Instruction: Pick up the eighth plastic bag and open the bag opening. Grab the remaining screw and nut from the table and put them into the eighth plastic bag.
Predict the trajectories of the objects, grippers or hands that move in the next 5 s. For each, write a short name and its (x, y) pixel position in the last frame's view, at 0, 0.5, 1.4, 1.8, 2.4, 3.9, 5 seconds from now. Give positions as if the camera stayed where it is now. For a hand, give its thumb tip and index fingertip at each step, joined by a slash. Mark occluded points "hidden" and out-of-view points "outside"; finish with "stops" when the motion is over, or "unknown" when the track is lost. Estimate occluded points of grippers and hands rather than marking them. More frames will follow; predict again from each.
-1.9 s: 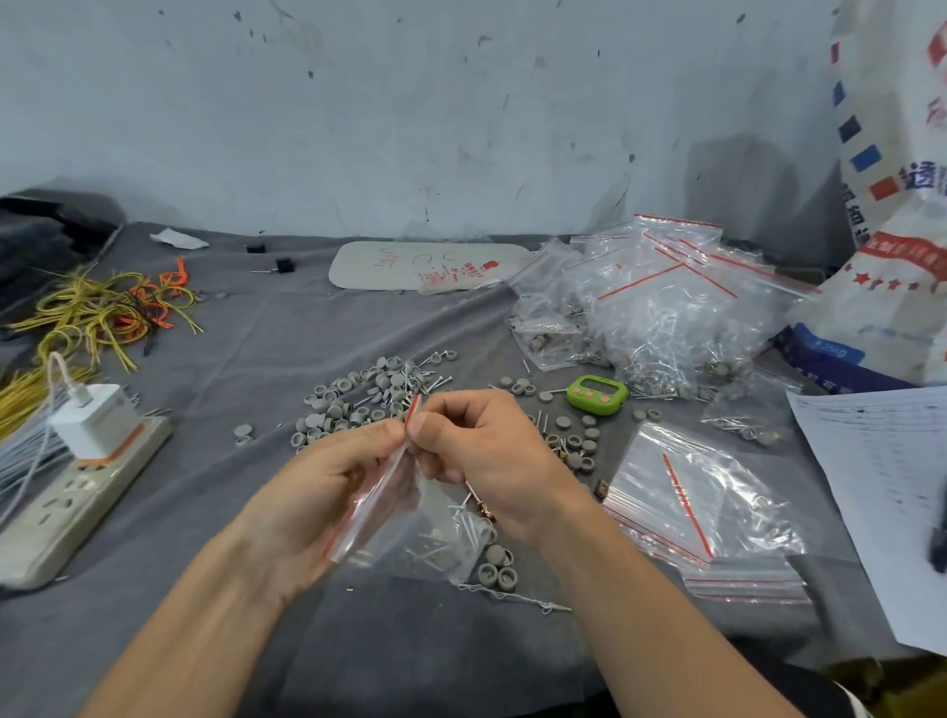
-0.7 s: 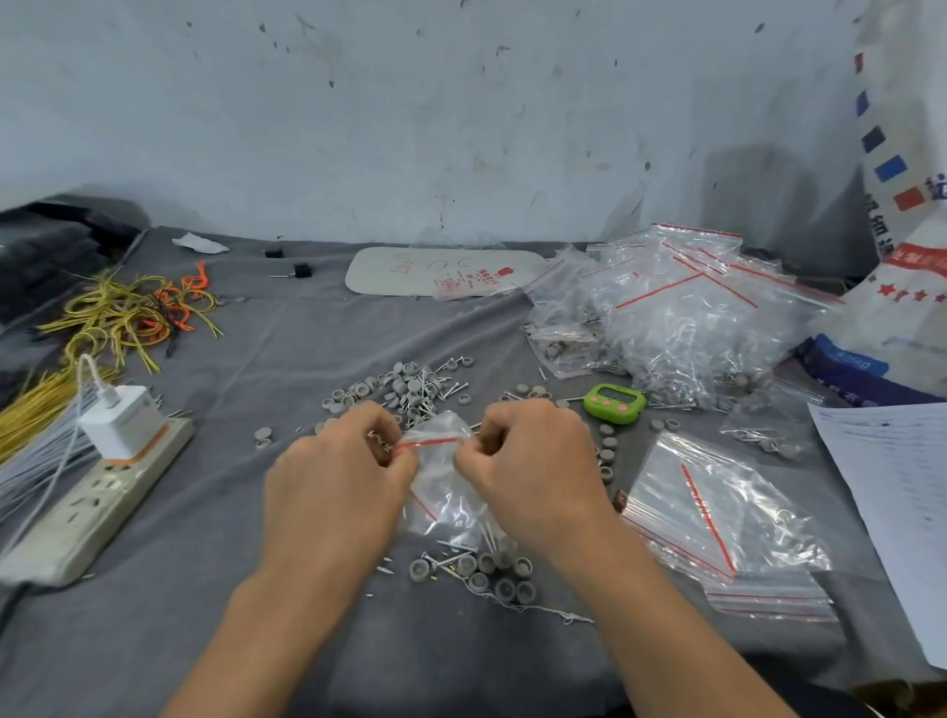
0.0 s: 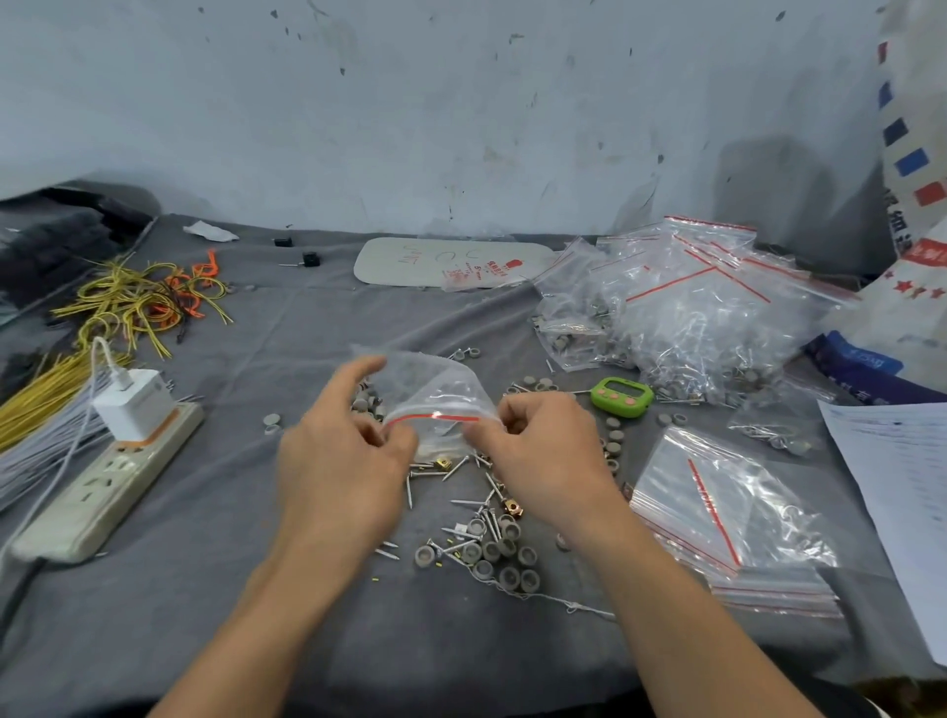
clear zip bag with red stripe: (429, 400) (344, 427) (336, 424) (337, 418) (322, 486) (366, 456) (375, 476)
left hand: (403, 425)/(390, 355) (407, 435)/(411, 368) (437, 486)/(472, 407) (401, 505)/(457, 405) (385, 501)/(376, 396) (376, 501)/(385, 432) (384, 509)/(393, 397)
right hand: (458, 420)/(486, 449) (421, 449)/(408, 437) (416, 420)/(402, 425) (410, 480)/(375, 460) (463, 523)/(455, 524) (437, 464)/(423, 467) (382, 471)/(357, 473)

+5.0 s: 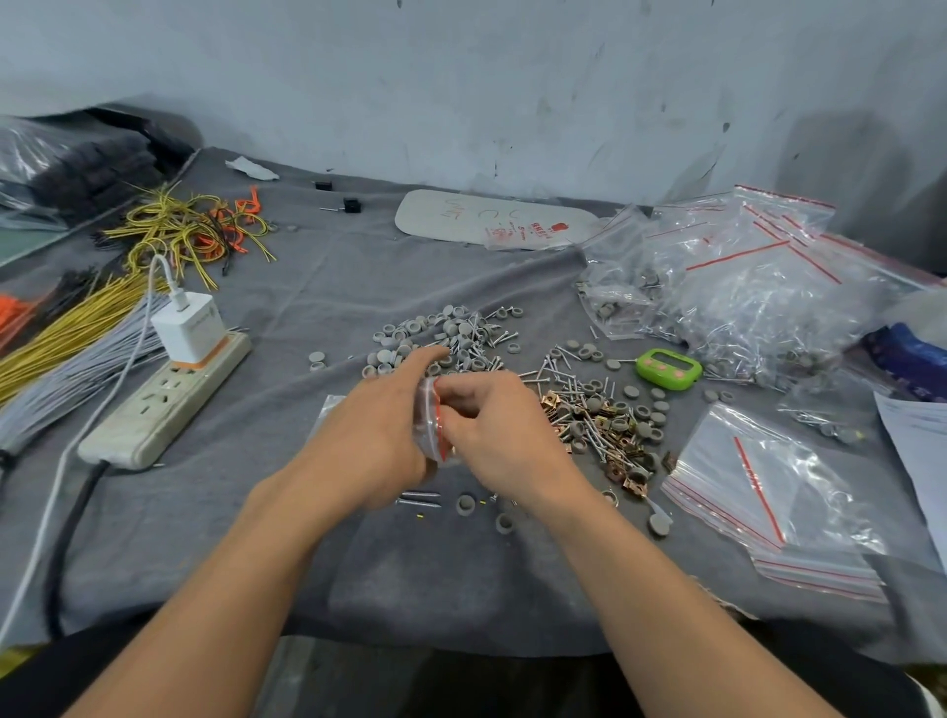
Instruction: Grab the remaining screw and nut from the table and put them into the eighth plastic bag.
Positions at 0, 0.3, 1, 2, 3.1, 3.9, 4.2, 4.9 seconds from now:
clear zip bag with red stripe: (423, 419) (408, 403) (418, 414) (413, 408) (418, 415) (400, 407) (410, 415) (378, 394)
left hand: (431, 451)/(446, 343) (405, 442)/(419, 329) (418, 451)/(434, 341) (406, 449)/(426, 340) (418, 439)/(432, 337) (413, 428)/(413, 330) (420, 446)/(429, 338) (383, 419)/(385, 323)
right hand: (435, 413)/(410, 412) (512, 467)/(481, 481) (466, 424)/(449, 423) (498, 426)/(485, 424) (478, 409)/(469, 412) (474, 438)/(477, 432) (440, 414)/(438, 424) (462, 491)/(460, 485)

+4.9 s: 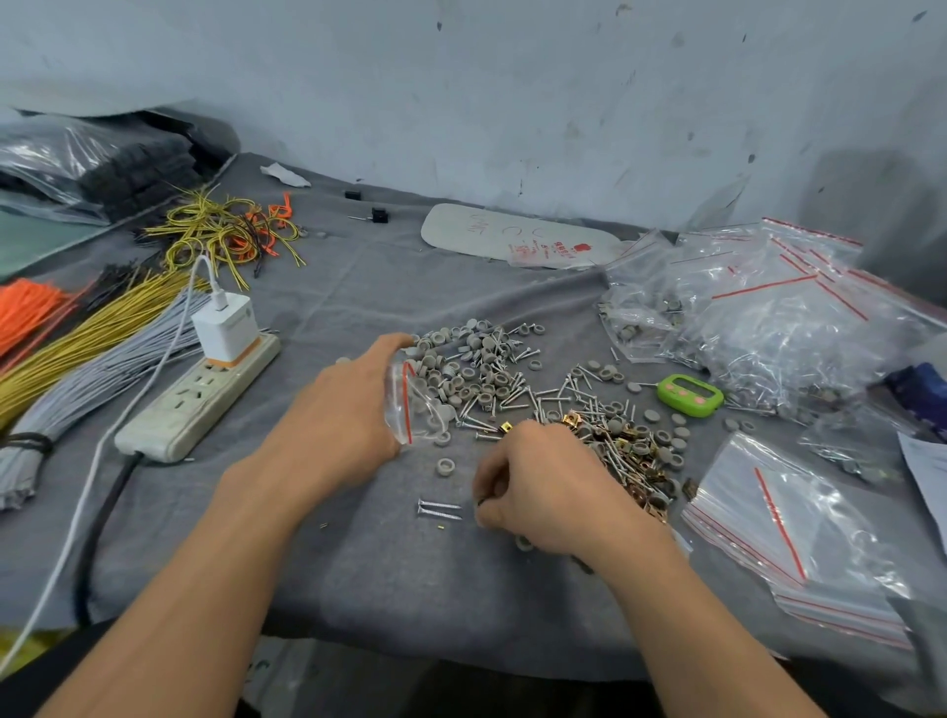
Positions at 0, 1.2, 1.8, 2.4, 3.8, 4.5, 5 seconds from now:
clear zip bag with red stripe: (405, 403) (447, 432) (399, 396) (413, 411) (384, 393) (383, 389) (371, 388)
left hand: (409, 428)/(417, 334) (446, 452)/(465, 361) (387, 419)/(405, 329) (423, 432)/(430, 344) (384, 428)/(400, 332) (398, 423)/(406, 330) (382, 425)/(394, 321)
right hand: (483, 505)/(481, 499) (502, 474)/(495, 470) (460, 448)/(454, 443) (444, 403)/(444, 408) (468, 380)/(452, 375) (412, 384)/(401, 378) (435, 434)/(429, 426)

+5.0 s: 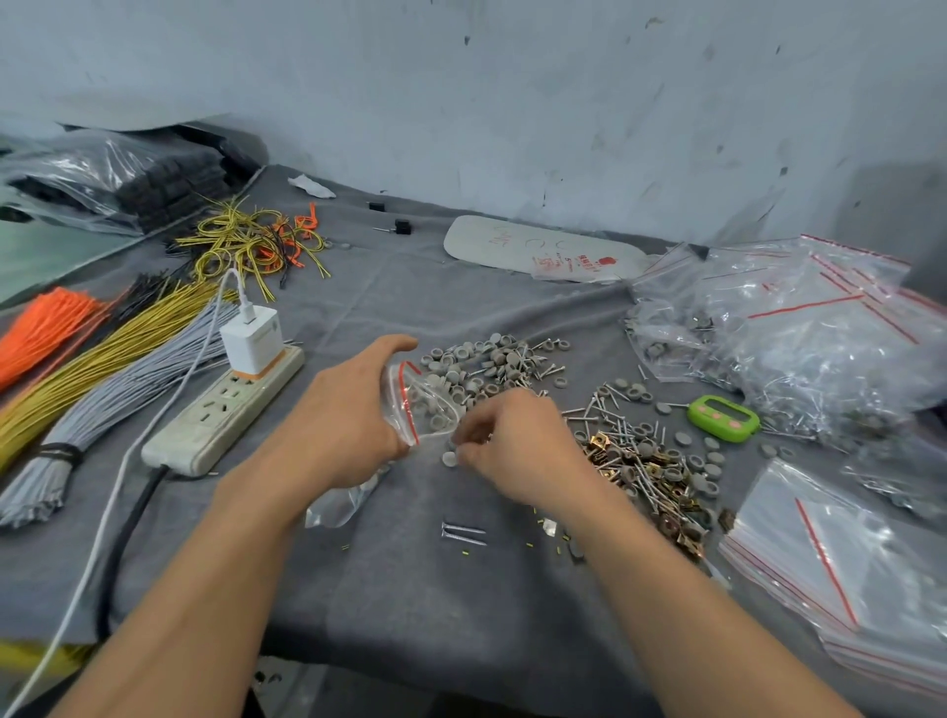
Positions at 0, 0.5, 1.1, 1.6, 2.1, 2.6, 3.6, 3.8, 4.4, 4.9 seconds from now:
clear zip bag with red stripe: (400, 410) (429, 422) (476, 428) (496, 488) stops
square copper nut: hidden hidden hidden hidden hidden hidden (611, 459) (604, 464) (628, 500) (618, 452)
left hand: (405, 444)/(420, 337) (440, 459)/(456, 354) (448, 452)/(466, 362) (593, 513)/(598, 399) (600, 500)/(615, 486) (583, 491)/(604, 478) (629, 471)/(634, 436) (621, 481)/(637, 445) (647, 522)/(619, 515) (596, 441)/(624, 457)
right hand: (459, 454)/(453, 446) (439, 414)/(437, 404) (695, 501)/(679, 503) (656, 518)/(675, 509) (669, 488)/(654, 486) (614, 507)/(607, 497) (603, 451)/(604, 472) (603, 460)/(599, 477) (634, 511)/(627, 529) (598, 480)/(598, 443)

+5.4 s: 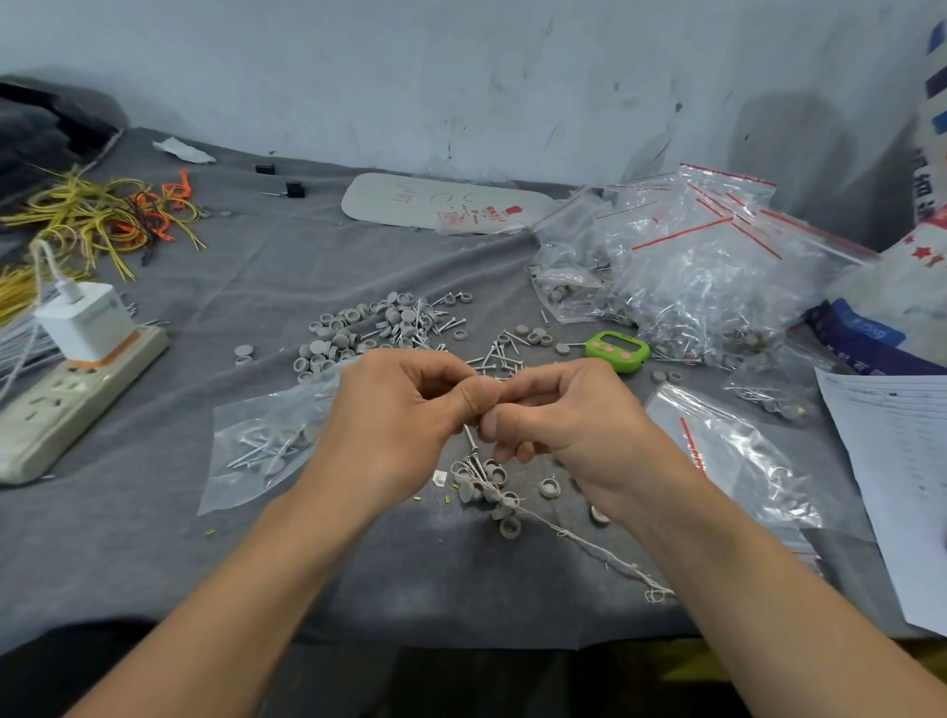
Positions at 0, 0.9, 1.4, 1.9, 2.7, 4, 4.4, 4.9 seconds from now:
clear zip bag with red stripe: (266, 441) (266, 441) (266, 441) (319, 406) (271, 365) (353, 391) (385, 393) (404, 397)
square copper nut: (489, 391) (489, 390) (468, 386) (417, 398) hidden hidden hidden hidden
left hand: (499, 378)/(502, 390) (474, 396)/(480, 396) (474, 393)/(471, 386) (378, 466)/(384, 324) (322, 379)/(312, 282) (363, 421)/(390, 315) (383, 421)/(411, 317) (397, 422)/(426, 317)
right hand: (476, 436)/(479, 424) (472, 424)/(481, 420) (467, 402)/(468, 409) (419, 380)/(421, 384) (461, 384)/(438, 386) (529, 412)/(499, 401) (574, 402)/(561, 403) (533, 408)/(538, 407)

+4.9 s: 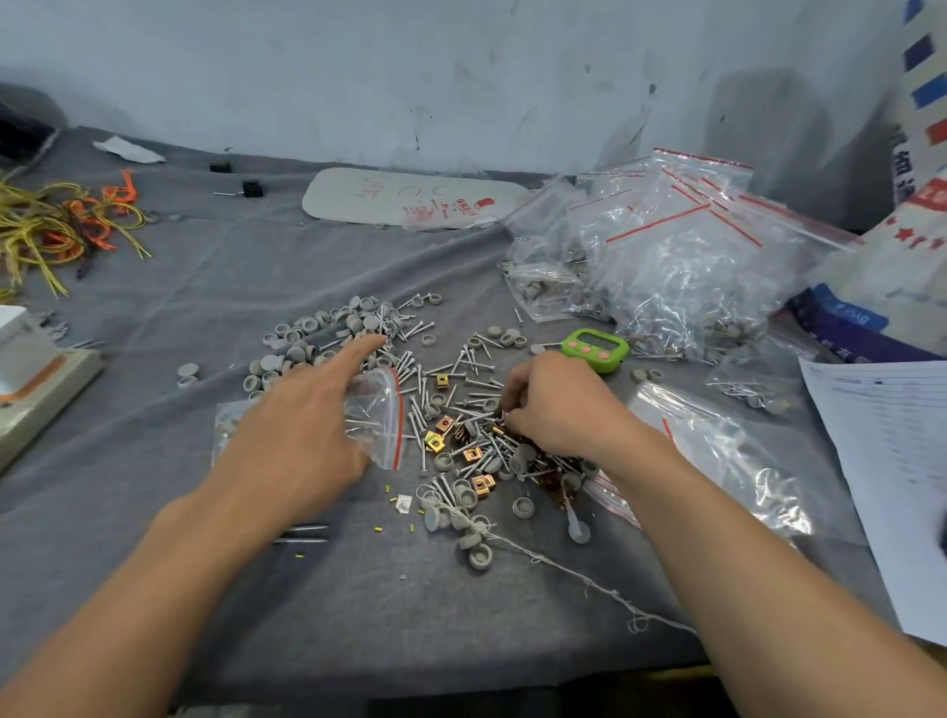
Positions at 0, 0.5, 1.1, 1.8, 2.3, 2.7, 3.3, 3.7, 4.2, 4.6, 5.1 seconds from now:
clear zip bag with red stripe: (355, 420) (353, 418) (359, 422) (246, 451) (355, 418) (359, 417) (360, 410) (360, 409) (362, 412) (260, 448) (260, 448)
square copper nut: hidden hidden hidden hidden hidden hidden hidden hidden hidden (488, 424) (448, 431)
left hand: (358, 442)/(382, 327) (349, 442)/(381, 326) (345, 450)/(383, 329) (427, 430)/(422, 368) (407, 476)/(374, 326) (405, 464)/(378, 329) (402, 455)/(376, 321) (398, 455)/(373, 322) (396, 459)/(374, 324) (472, 440)/(473, 369) (462, 442)/(463, 417)
right hand: (506, 417)/(510, 418) (513, 392)/(498, 388) (517, 407)/(502, 398) (564, 356)/(545, 349) (581, 471)/(589, 452) (574, 449)/(564, 442) (536, 491)/(543, 469) (593, 440)/(555, 446) (548, 439)/(534, 438) (494, 424)/(479, 411) (443, 453)/(447, 434)

